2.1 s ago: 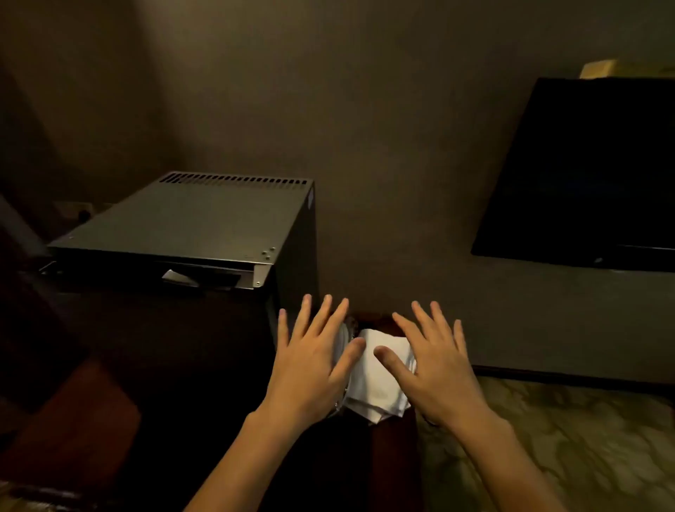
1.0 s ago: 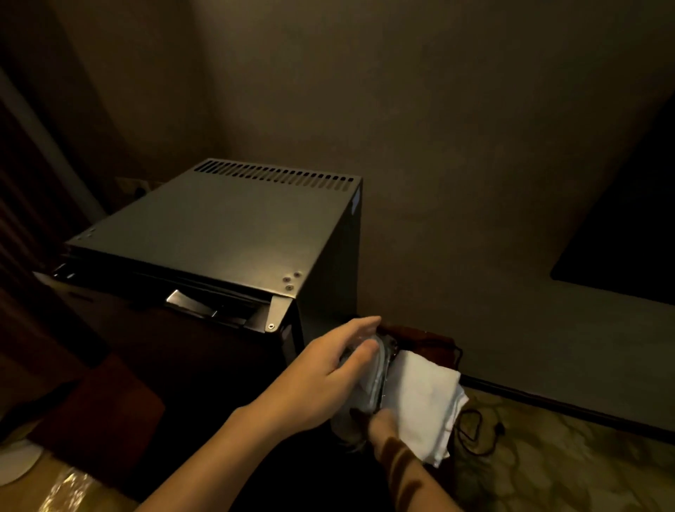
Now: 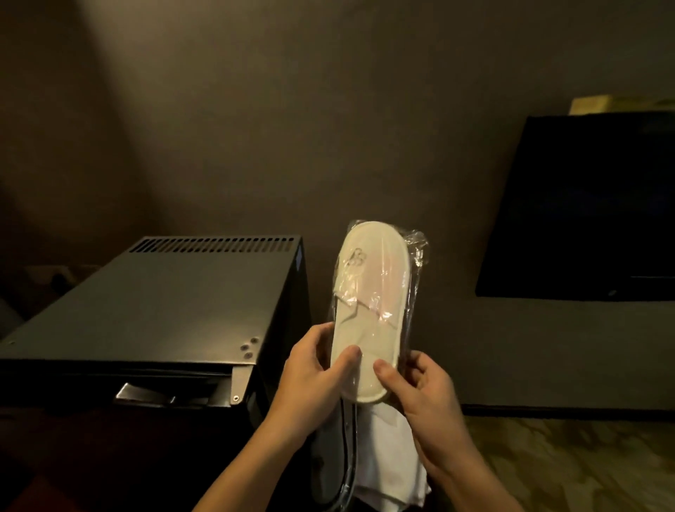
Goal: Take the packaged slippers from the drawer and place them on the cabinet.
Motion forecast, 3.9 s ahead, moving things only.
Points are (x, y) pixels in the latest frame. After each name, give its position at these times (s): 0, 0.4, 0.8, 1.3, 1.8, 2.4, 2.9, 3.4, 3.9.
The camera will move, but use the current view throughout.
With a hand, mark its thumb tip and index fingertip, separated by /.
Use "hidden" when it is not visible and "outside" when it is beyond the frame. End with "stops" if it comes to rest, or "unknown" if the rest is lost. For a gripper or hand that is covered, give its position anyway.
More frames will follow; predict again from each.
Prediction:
pair of plain white slippers: (370, 308) (262, 267) (129, 272) (104, 274) (104, 282) stops
pair of white slippers with dark trim: (332, 454) (332, 454) (332, 454) (332, 454) (332, 454) (332, 454) (332, 454) (338, 437) (362, 363)
clear plastic slipper bag: (374, 308) (266, 269) (135, 273) (110, 274) (101, 285) stops
clear plastic slipper bag: (332, 454) (332, 454) (332, 454) (332, 454) (332, 454) (332, 454) (332, 454) (338, 437) (363, 360)
left hand: (358, 346)/(346, 322) (233, 300)/(238, 284) (77, 309)/(94, 297) (54, 301)/(66, 296) (152, 264)/(166, 247) (403, 379)/(391, 345) (341, 434)/(329, 413) (333, 430)/(321, 406) (355, 372)/(329, 341)
right hand: (376, 366)/(382, 352) (248, 323)/(282, 275) (59, 355)/(98, 307) (42, 333)/(88, 322) (130, 300)/(173, 247) (392, 397)/(404, 347) (358, 469)/(368, 441) (329, 475)/(341, 479) (372, 408)/(375, 394)

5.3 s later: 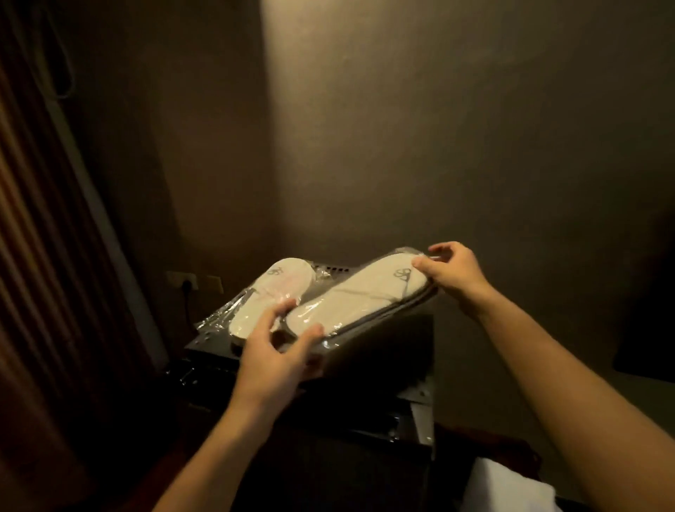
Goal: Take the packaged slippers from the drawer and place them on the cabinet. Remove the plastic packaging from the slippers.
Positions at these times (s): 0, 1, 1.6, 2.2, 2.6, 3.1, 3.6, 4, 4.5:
pair of plain white slippers: (270, 296) (276, 301) (279, 271) (306, 237) (332, 249) (334, 259) (324, 279) (335, 280) (297, 274)
pair of white slippers with dark trim: (361, 296) (308, 303) (287, 300) stops
clear plastic slipper bag: (264, 299) (280, 306) (283, 272) (309, 235) (333, 246) (334, 260) (326, 284) (338, 279) (301, 272)
clear plastic slipper bag: (361, 298) (306, 308) (286, 299) stops
left hand: (321, 329)/(303, 300) (252, 276)/(243, 262) (238, 289)/(238, 272) (244, 253)/(265, 231) (273, 266)/(274, 234) (273, 281)/(281, 263) (276, 257)/(291, 270) (265, 307)/(280, 291) (260, 265)/(264, 239)
right hand: (413, 263)/(424, 254) (323, 271)/(326, 264) (256, 301)/(274, 271) (236, 288)/(276, 252) (308, 292)/(305, 281) (323, 300)/(308, 298) (303, 272)/(299, 276) (268, 371)/(269, 342) (246, 330)/(266, 287)

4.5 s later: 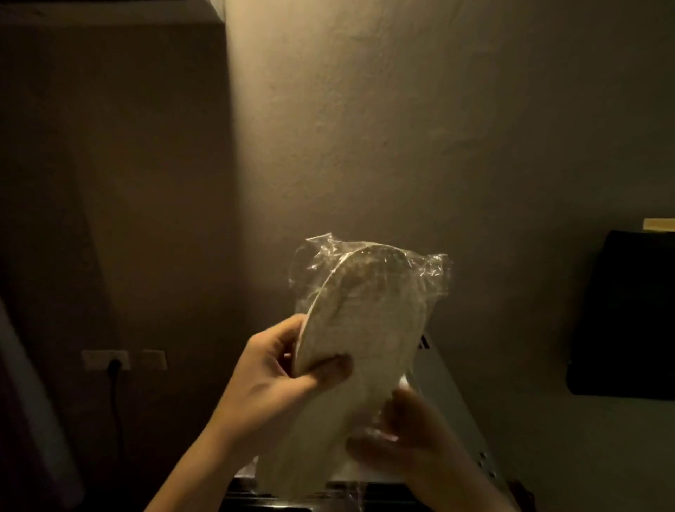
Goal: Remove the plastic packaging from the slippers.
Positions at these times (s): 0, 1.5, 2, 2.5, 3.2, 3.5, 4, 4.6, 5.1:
pair of plain white slippers: (343, 359) (333, 340) (333, 347) (318, 352) (341, 340) (373, 309) (383, 348) (366, 351) (374, 345)
clear plastic slipper bag: (345, 356) (342, 355) (342, 362) (342, 355) (362, 353) (389, 319) (394, 352) (354, 349) (330, 326)
left hand: (351, 369)/(346, 335) (346, 361)/(333, 332) (350, 371)/(333, 339) (328, 377)/(325, 345) (344, 366)/(345, 303) (282, 316)/(281, 309) (305, 340)/(312, 339) (360, 340)/(362, 345) (385, 337)/(383, 332)
right hand: (347, 457)/(345, 391) (418, 296)/(414, 300) (391, 335)/(413, 314) (484, 301)/(495, 301) (424, 354)/(414, 322) (484, 335)/(467, 319) (479, 344)/(459, 344) (452, 350)/(437, 355) (457, 352)/(440, 356)

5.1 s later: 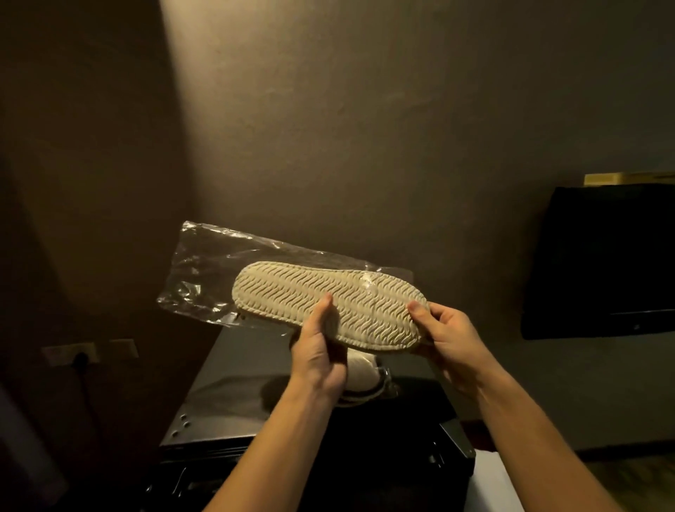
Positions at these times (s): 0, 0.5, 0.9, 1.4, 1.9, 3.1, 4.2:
pair of plain white slippers: (330, 305) (381, 289) (360, 257) (250, 327) (250, 353) (257, 346) (257, 346)
pair of white slippers with dark trim: (362, 375) (362, 375) (362, 375) (362, 375) (331, 345) (367, 323) (356, 360)
clear plastic slipper bag: (276, 285) (199, 296) (269, 327) (211, 314) (251, 359) (234, 354) (234, 354)
clear plastic slipper bag: (366, 378) (366, 378) (366, 378) (366, 378) (332, 348) (369, 317) (360, 349)
left hand: (341, 297)/(340, 293) (248, 300)/(245, 289) (279, 338)/(283, 316) (260, 328)/(268, 336) (257, 351)/(232, 348) (361, 305)/(353, 281) (363, 342)/(360, 315)
right hand: (409, 305)/(395, 310) (459, 293)/(443, 295) (409, 274)/(418, 262) (261, 390)/(259, 363) (347, 345)/(382, 356) (422, 226)/(425, 183) (382, 241)/(380, 220)

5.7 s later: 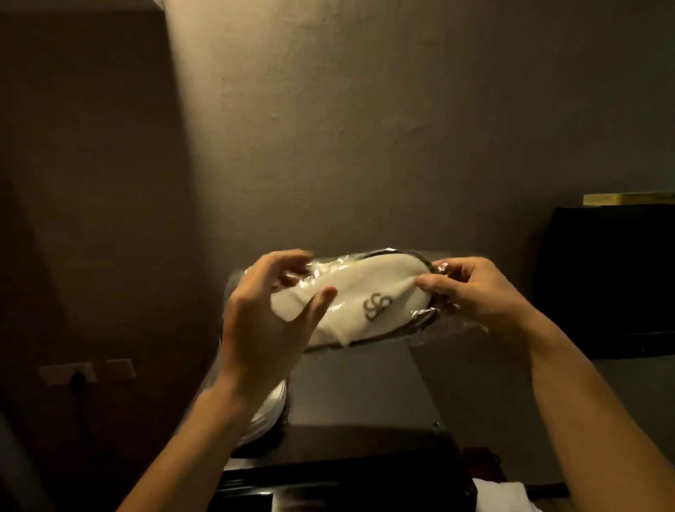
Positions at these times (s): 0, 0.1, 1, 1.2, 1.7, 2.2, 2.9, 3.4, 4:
pair of white slippers with dark trim: (343, 301) (334, 273) (345, 306) (365, 306) (425, 267) (341, 302) (362, 355) (363, 367) (360, 368)
clear plastic slipper bag: (346, 301) (327, 271) (249, 288) (257, 291) (293, 327) (307, 331) (324, 342) (345, 344) (344, 369)
left hand: (334, 292)/(312, 270) (333, 300)/(316, 338) (298, 293)/(300, 295) (297, 288)/(299, 295) (305, 328)/(293, 311) (335, 301)/(334, 299) (346, 343)/(340, 351) (351, 359)/(328, 339) (343, 364)/(336, 378)
right hand: (417, 281)/(413, 282) (429, 275)/(419, 280) (427, 309)/(419, 308) (446, 309)/(439, 308) (497, 296)/(491, 300) (410, 313)/(410, 316) (381, 348)/(380, 357) (382, 360)/(394, 376) (365, 352)/(393, 373)

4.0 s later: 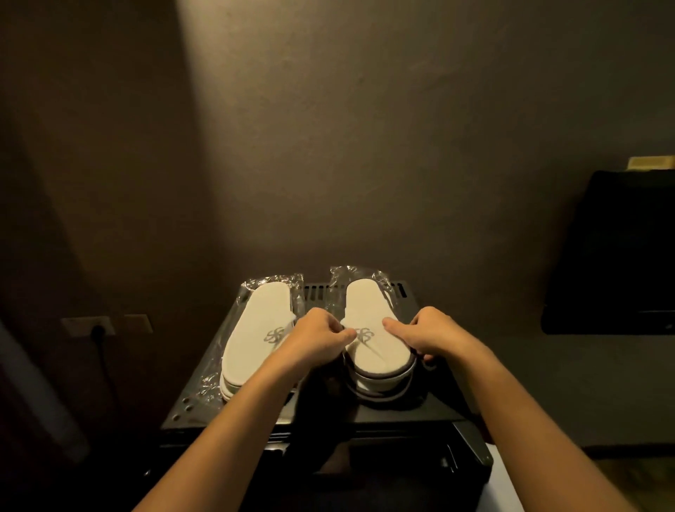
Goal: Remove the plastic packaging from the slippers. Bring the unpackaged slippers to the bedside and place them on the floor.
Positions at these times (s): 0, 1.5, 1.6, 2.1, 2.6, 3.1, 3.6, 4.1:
pair of white slippers with dark trim: (374, 335) outside outside hidden hidden hidden hidden hidden
left hand: (358, 330)/(350, 343) outside outside unknown
right hand: (381, 318)/(409, 341) outside unknown

